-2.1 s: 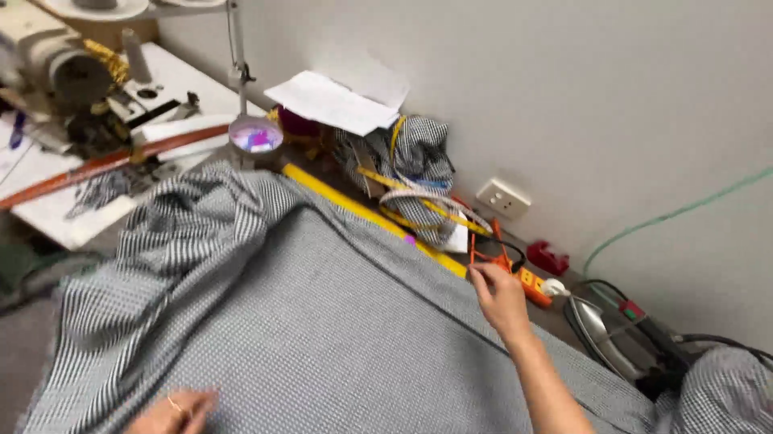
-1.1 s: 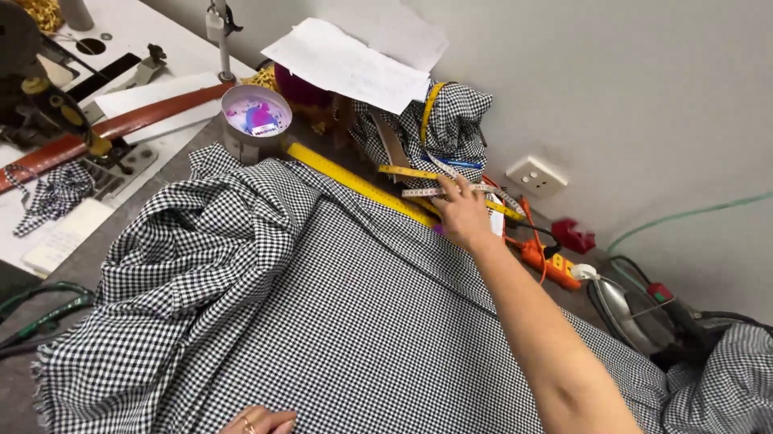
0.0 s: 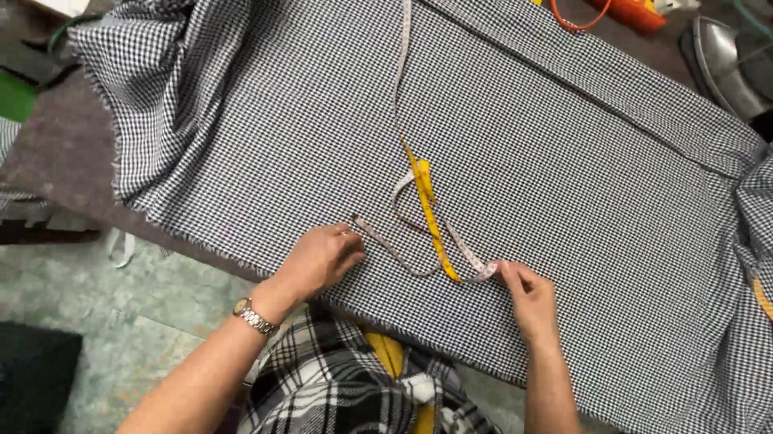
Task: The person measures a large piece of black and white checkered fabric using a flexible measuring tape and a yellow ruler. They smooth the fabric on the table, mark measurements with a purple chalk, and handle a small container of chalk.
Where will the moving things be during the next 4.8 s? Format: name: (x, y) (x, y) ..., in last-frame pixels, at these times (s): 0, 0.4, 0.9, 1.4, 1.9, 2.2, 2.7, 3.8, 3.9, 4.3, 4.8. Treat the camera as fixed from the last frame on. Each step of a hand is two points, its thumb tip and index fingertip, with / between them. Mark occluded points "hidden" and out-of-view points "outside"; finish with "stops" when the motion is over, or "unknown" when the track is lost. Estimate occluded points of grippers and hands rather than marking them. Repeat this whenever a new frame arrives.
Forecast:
yellow and white measuring tape: (425, 205) (423, 198) (410, 190) (369, 133) (359, 144) (342, 150) (307, 184) (249, 151) (228, 139) (285, 193) (272, 182)
large black and white checkered fabric: (471, 181) (471, 181) (471, 181) (471, 181) (471, 181) (471, 181) (471, 181) (471, 181) (471, 181) (434, 137) (397, 135)
left hand: (364, 259)/(359, 253) (339, 230)/(339, 219) (342, 211)/(341, 209) (304, 178)/(316, 180) (280, 170)/(301, 160) (271, 184)/(292, 176) (265, 171)/(255, 196) unknown
right hand: (502, 262)/(491, 268) (516, 258)/(514, 261) (451, 241)/(454, 238) (303, 210)/(310, 201) (296, 190)/(297, 190) (305, 182)/(302, 168) (311, 174)/(302, 177) (423, 206)/(419, 215) (420, 211)/(417, 220) (417, 218)/(415, 226) (411, 212)/(410, 223)

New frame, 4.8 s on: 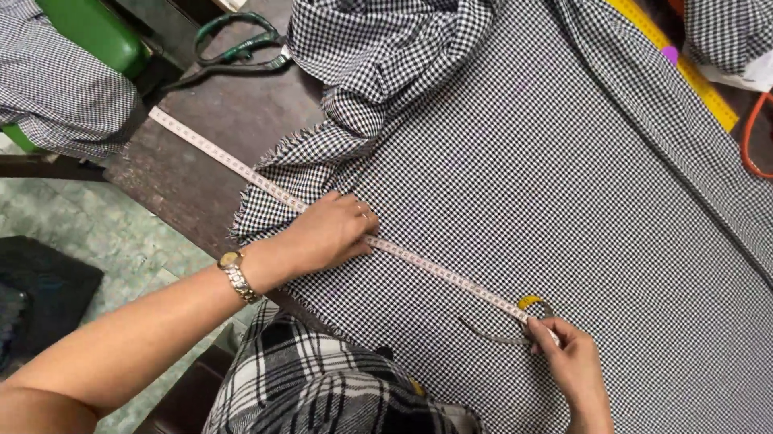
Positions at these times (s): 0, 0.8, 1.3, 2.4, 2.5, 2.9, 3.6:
yellow and white measuring tape: (393, 250) (377, 262) (382, 277) (367, 311) stops
left hand: (372, 255)/(372, 239) (358, 254)/(352, 248) (360, 261)/(355, 256) (330, 282)/(330, 286) (333, 286)/(330, 287) (340, 293)/(331, 283) (340, 295)/(331, 282)
right hand: (529, 324)/(522, 332) (472, 344)/(471, 365) (473, 360)/(474, 381) (452, 388)/(454, 407) stops

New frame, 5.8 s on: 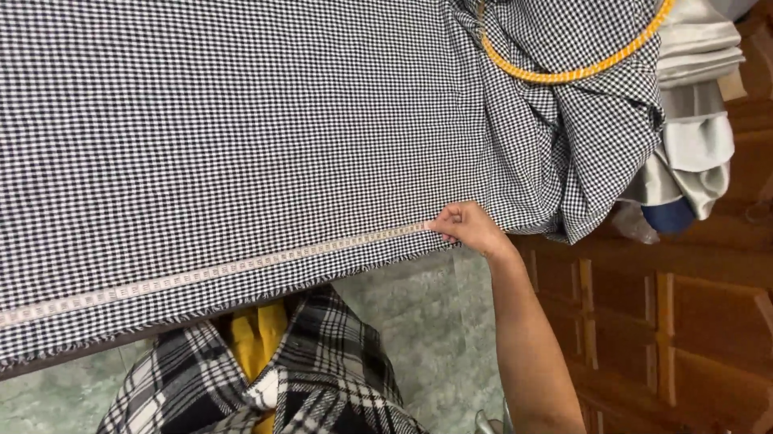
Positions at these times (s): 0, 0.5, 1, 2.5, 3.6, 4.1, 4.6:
yellow and white measuring tape: (217, 270) (205, 276) (196, 278) hidden hidden hidden hidden
large black and white checkered fabric: (254, 127) (254, 127) (254, 127) (254, 127) outside (175, 156) (142, 101)
right hand: (429, 226)/(435, 229) (433, 230)/(439, 232) (424, 187)/(428, 193) outside (64, 249)/(56, 192) (416, 193)/(437, 167) (455, 140)/(463, 129)

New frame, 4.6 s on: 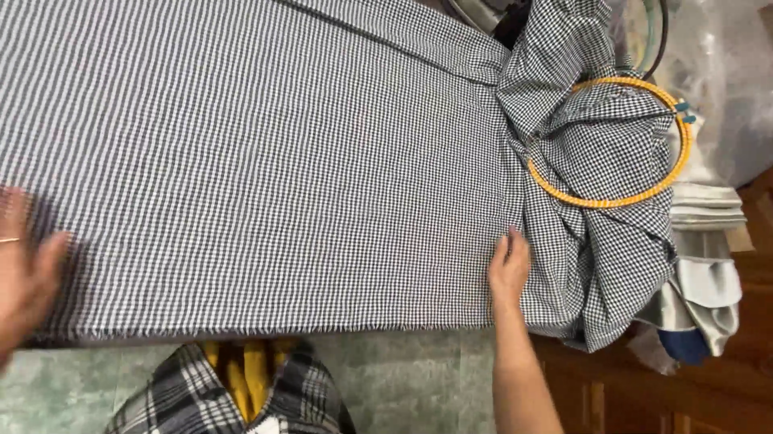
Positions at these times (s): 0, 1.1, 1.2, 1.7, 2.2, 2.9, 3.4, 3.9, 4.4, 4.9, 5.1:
large black and white checkered fabric: (290, 163) (384, 148) (380, 154) (370, 151) (383, 180) (278, 168) (233, 137) (199, 145) (236, 148) (246, 150) (251, 151)
left hand: (66, 240)/(30, 200) (502, 67)/(503, 53) (491, 66)/(489, 56) (500, 35)/(499, 21) (458, 197)/(451, 166) (303, 230)/(282, 191) outside outside outside outside outside
right hand: (506, 237)/(512, 230) (526, 143)/(533, 137) (529, 144)/(530, 138) (526, 146)/(525, 144) (474, 208)/(488, 184) (454, 238)/(469, 213) (285, 248)/(301, 218) (192, 269)/(222, 224) (153, 354)/(142, 317) (165, 327)/(155, 314) (159, 327)/(156, 314)

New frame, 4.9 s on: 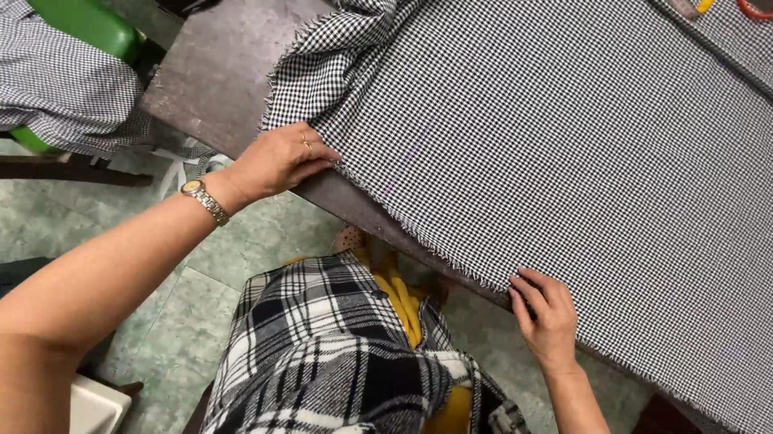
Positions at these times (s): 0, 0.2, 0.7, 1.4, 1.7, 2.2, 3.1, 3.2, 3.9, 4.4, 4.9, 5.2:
large black and white checkered fabric: (556, 151) (560, 153) (554, 177) (580, 160) (584, 151) (575, 150) (567, 135) (565, 131) (579, 150) (546, 158) (545, 169) (528, 180)
left hand: (329, 166)/(337, 157) (336, 163)/(339, 156) (333, 157)/(335, 149) (313, 176)/(329, 165) (293, 158)/(319, 150) (284, 167)/(309, 165) (338, 38)/(305, 15) (332, 34)/(302, 25) (401, 73)/(398, 22) (347, 235)/(361, 222) (356, 228)/(368, 217) (354, 227)/(362, 221)
right hand: (513, 289)/(514, 277) (513, 288)/(515, 277) (524, 297)/(526, 292) (506, 307)/(518, 288) (513, 315)/(524, 291) (517, 314)/(526, 300) (556, 236)/(596, 216) (556, 236)/(596, 216) (559, 239)/(599, 218) (493, 286)/(498, 271) (501, 310)/(506, 297) (520, 315)/(524, 306)

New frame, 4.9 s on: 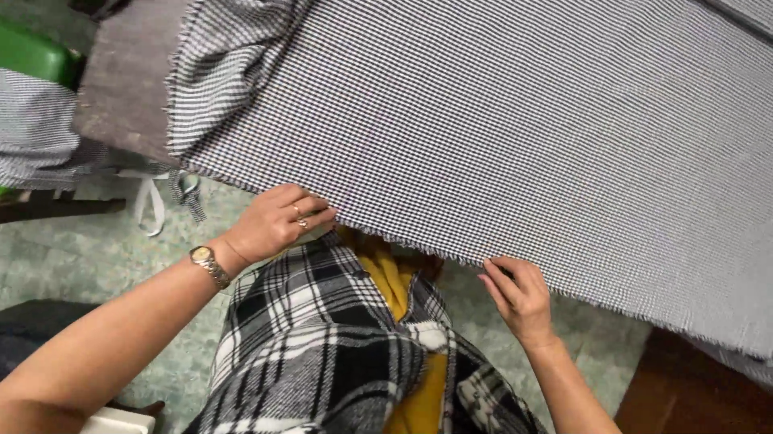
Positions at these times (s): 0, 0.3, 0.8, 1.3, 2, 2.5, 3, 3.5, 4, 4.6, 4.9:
large black and white checkered fabric: (507, 127) (495, 140) (504, 136) (497, 126) (494, 142) (504, 127) (504, 127) (547, 144) (596, 174) (590, 177) (591, 179)
left hand: (325, 220)/(335, 207) (324, 219)/(331, 211) (321, 216)/(335, 204) (329, 221)/(323, 220) (325, 213)/(324, 214) (358, 184)/(369, 155) (357, 144)/(338, 86) (515, 278)/(526, 267) (511, 277)/(514, 271) (505, 272)/(505, 267) (513, 272)/(509, 269)
right hand: (484, 275)/(486, 261) (504, 276)/(506, 267) (501, 274)/(504, 263) (497, 276)/(502, 273) (510, 274)/(505, 273) (527, 228)/(529, 208) (561, 243)/(584, 215) (620, 297)/(625, 284) (647, 317)/(651, 308) (645, 316)/(647, 311) (644, 317)/(643, 315)

